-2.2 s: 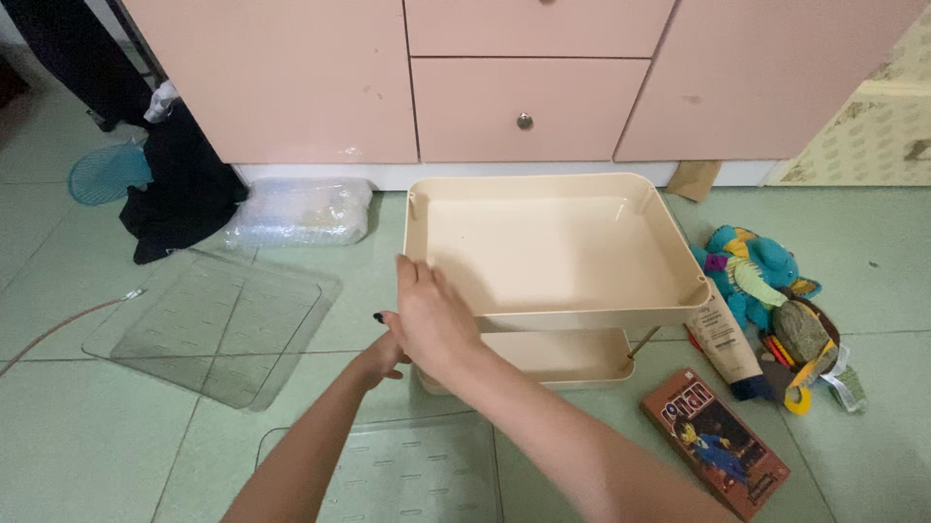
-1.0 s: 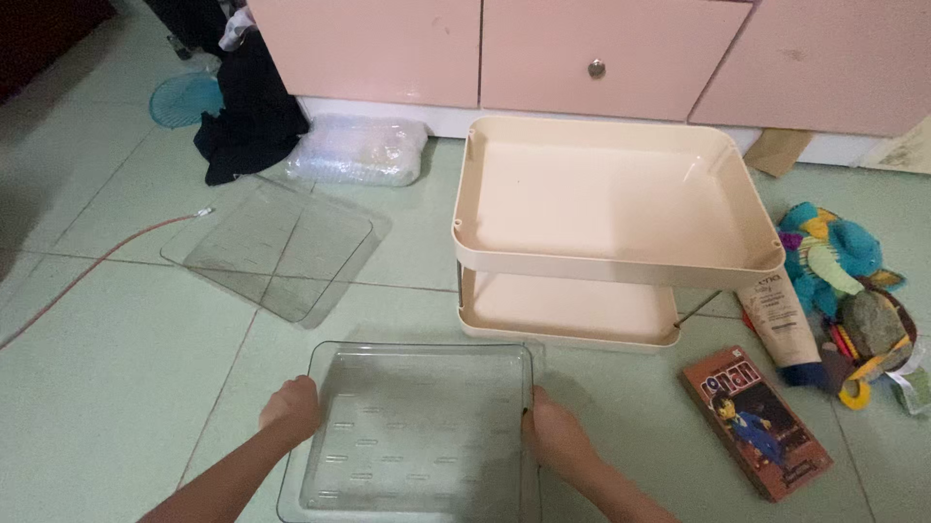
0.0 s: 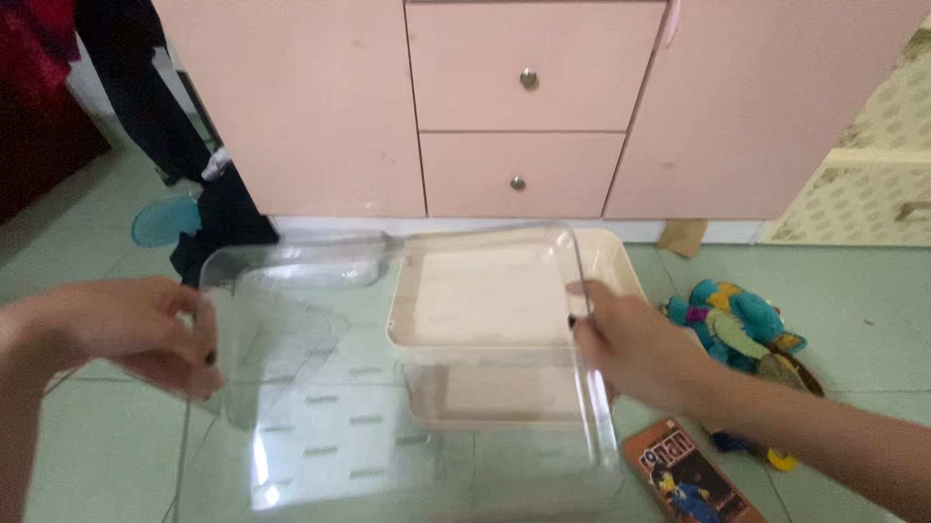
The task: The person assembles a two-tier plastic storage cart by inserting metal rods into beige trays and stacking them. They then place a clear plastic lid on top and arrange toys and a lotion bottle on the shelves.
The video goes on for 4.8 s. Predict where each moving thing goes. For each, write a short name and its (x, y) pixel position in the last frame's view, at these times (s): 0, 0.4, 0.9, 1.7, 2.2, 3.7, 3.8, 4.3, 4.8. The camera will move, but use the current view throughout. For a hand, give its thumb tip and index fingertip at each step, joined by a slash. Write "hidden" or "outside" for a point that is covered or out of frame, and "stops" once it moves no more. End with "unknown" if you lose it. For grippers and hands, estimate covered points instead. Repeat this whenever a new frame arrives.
clear slotted plastic tray: (400, 381) (472, 337) (511, 333) (572, 308) (623, 312) (534, 449) (529, 438) (518, 393) (516, 381)
left hand: (214, 368)/(205, 359) (291, 307)/(293, 307) (348, 278)/(345, 294) (427, 251)/(413, 257) (495, 260)/(485, 274) (420, 415)/(414, 424) (417, 408)/(412, 413) (410, 442)/(410, 449) (429, 402)/(433, 421)
right hand: (574, 326)/(569, 296) (625, 300)/(629, 282) (655, 317)/(667, 298) (704, 331)/(707, 321) outside (646, 457)/(638, 463) (640, 454)/(629, 457) (625, 428)/(616, 414) (613, 397)/(618, 407)

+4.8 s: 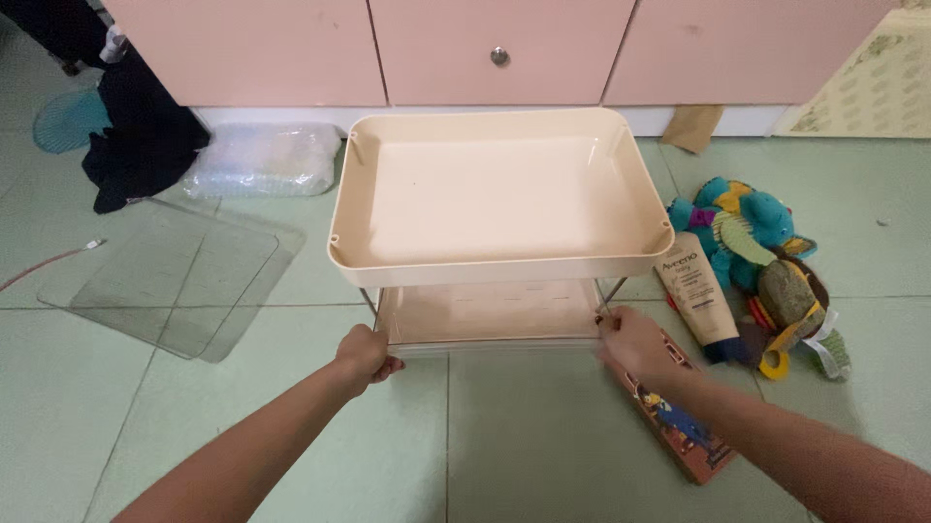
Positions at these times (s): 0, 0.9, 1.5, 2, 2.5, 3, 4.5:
clear slotted plastic tray: (175, 279) (175, 279) (175, 279) (175, 279) (157, 277) (136, 298) (483, 114)
left hand: (392, 334)/(397, 354) (406, 336)/(380, 335) (456, 410)/(457, 325) (392, 362)/(390, 341) (216, 359)/(212, 331) (216, 362)/(220, 356) (249, 152)/(232, 49)
right hand: (601, 324)/(605, 334) (570, 340)/(555, 320) (570, 343)/(549, 329) (528, 338)/(519, 317) (338, 366)/(326, 339) (259, 315)/(302, 295) (714, 103)/(670, 106)

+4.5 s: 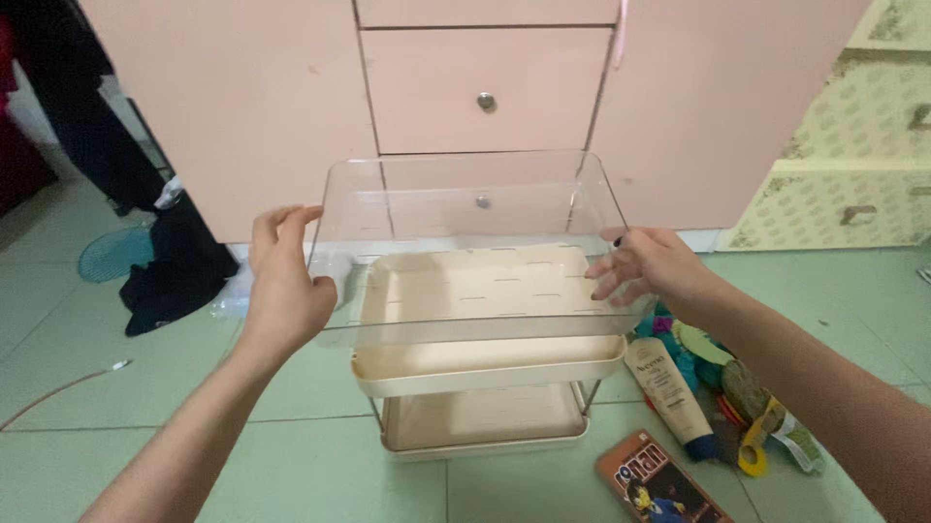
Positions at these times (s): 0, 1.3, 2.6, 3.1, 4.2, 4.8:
beige two-tier storage cart: (487, 349) (487, 349) (485, 339) (480, 370) (480, 376) (494, 361)
clear slotted plastic tray: (473, 250) (491, 296) (484, 307) (492, 305) stops
left hand: (313, 278)/(313, 216) (358, 319)/(368, 306) (366, 334)/(358, 300) (423, 385)/(363, 349) (410, 308)/(435, 286) (404, 320)/(382, 277)
right hand: (628, 238)/(603, 239) (596, 283)/(592, 294) (590, 304)/(590, 255) (580, 376)/(617, 311) (541, 382)/(531, 402) (558, 378)/(544, 421)

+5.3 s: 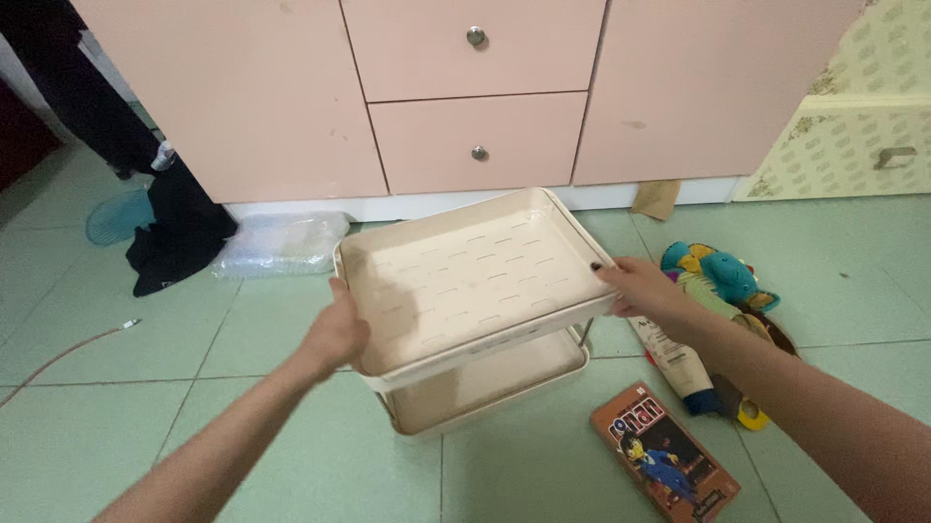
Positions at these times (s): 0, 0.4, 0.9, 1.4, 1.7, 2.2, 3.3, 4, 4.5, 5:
beige two-tier storage cart: (477, 308) (466, 295) stops
brown and green monkey plush: (764, 337) (764, 337) (764, 337) (745, 346) (744, 351) (826, 295) (395, 256) (404, 271) (385, 262) (385, 262)
left hand: (357, 323)/(325, 278) (352, 287)/(337, 262) (495, 276)/(490, 252) (574, 301)/(561, 269) (573, 298)/(556, 268) (577, 301)/(559, 274) (303, 238)/(314, 251) (401, 263)/(382, 213) (573, 291)/(571, 258) (600, 293)/(578, 241)
right hand: (603, 272)/(605, 280) (591, 287)/(599, 287) (776, 325)/(793, 300) (721, 337)/(764, 326) (718, 344)/(790, 358) (782, 312)/(876, 295) (367, 286)/(422, 213) (507, 240)/(511, 211) (723, 304)/(744, 307) (686, 309)/(716, 321)

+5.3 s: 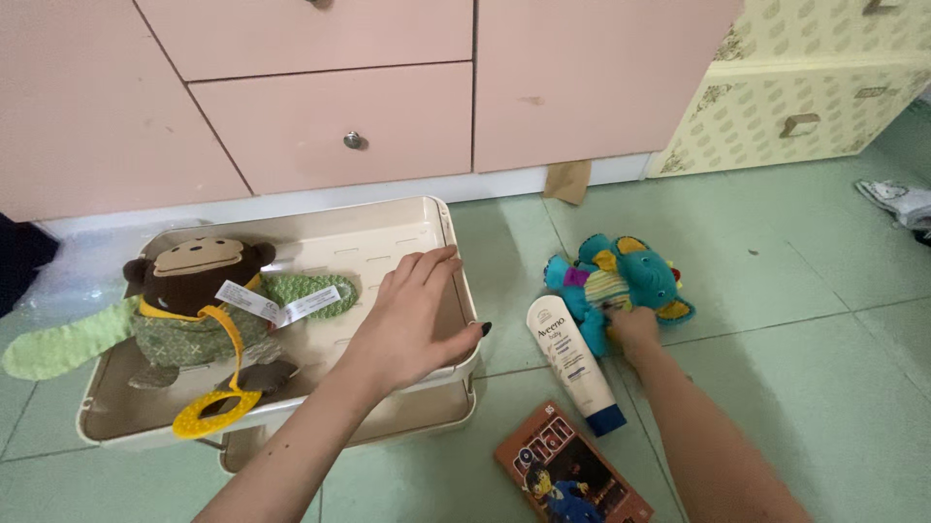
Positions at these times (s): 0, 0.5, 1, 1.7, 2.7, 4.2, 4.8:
turquoise elephant plush: (611, 291) (654, 234) (576, 161) (296, 301) (350, 302) (356, 280) (356, 280)
orange Conan comic book: (567, 472) (567, 472) (567, 472) (567, 472) (567, 472) outside (303, 448)
left hand: (476, 332)/(456, 263) (475, 329)/(455, 261) (442, 263)/(424, 224) (282, 359)/(278, 313) (333, 337)/(320, 327) outside (302, 480)/(295, 435)
right hand: (607, 309)/(613, 319) (664, 260)/(666, 259) (610, 186)/(617, 180) (381, 291)/(382, 277) (449, 280)/(420, 242) outside (360, 497)/(344, 468)

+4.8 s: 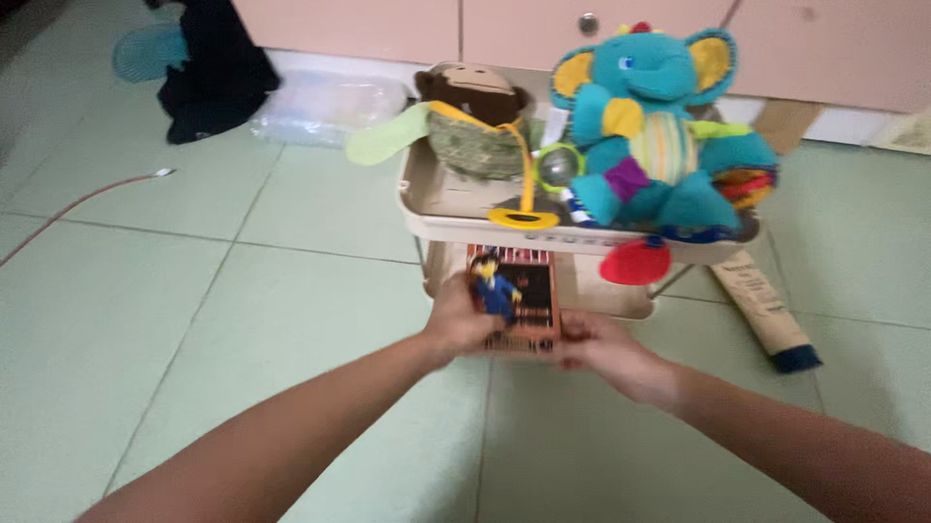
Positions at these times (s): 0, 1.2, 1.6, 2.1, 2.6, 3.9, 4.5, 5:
orange Conan comic book: (512, 298) (487, 269) (499, 280) stops
Aveeno lotion tube: (762, 308) (762, 308) (762, 308) (762, 299) (796, 329) (598, 296) (611, 301) (612, 297)
left hand: (502, 325)/(489, 290) (520, 299)/(498, 271) (637, 336)/(623, 315) (794, 343)/(752, 315) (780, 326)/(776, 325) (578, 267)/(594, 270) (611, 287)/(612, 284) (464, 275)/(417, 271)
right hand: (555, 353)/(534, 328) (543, 304)/(548, 275) (701, 391)/(687, 359) (796, 349)/(828, 332) (757, 394)/(768, 372) (594, 308)/(606, 288) (600, 314)/(606, 291) (704, 291)/(725, 282)

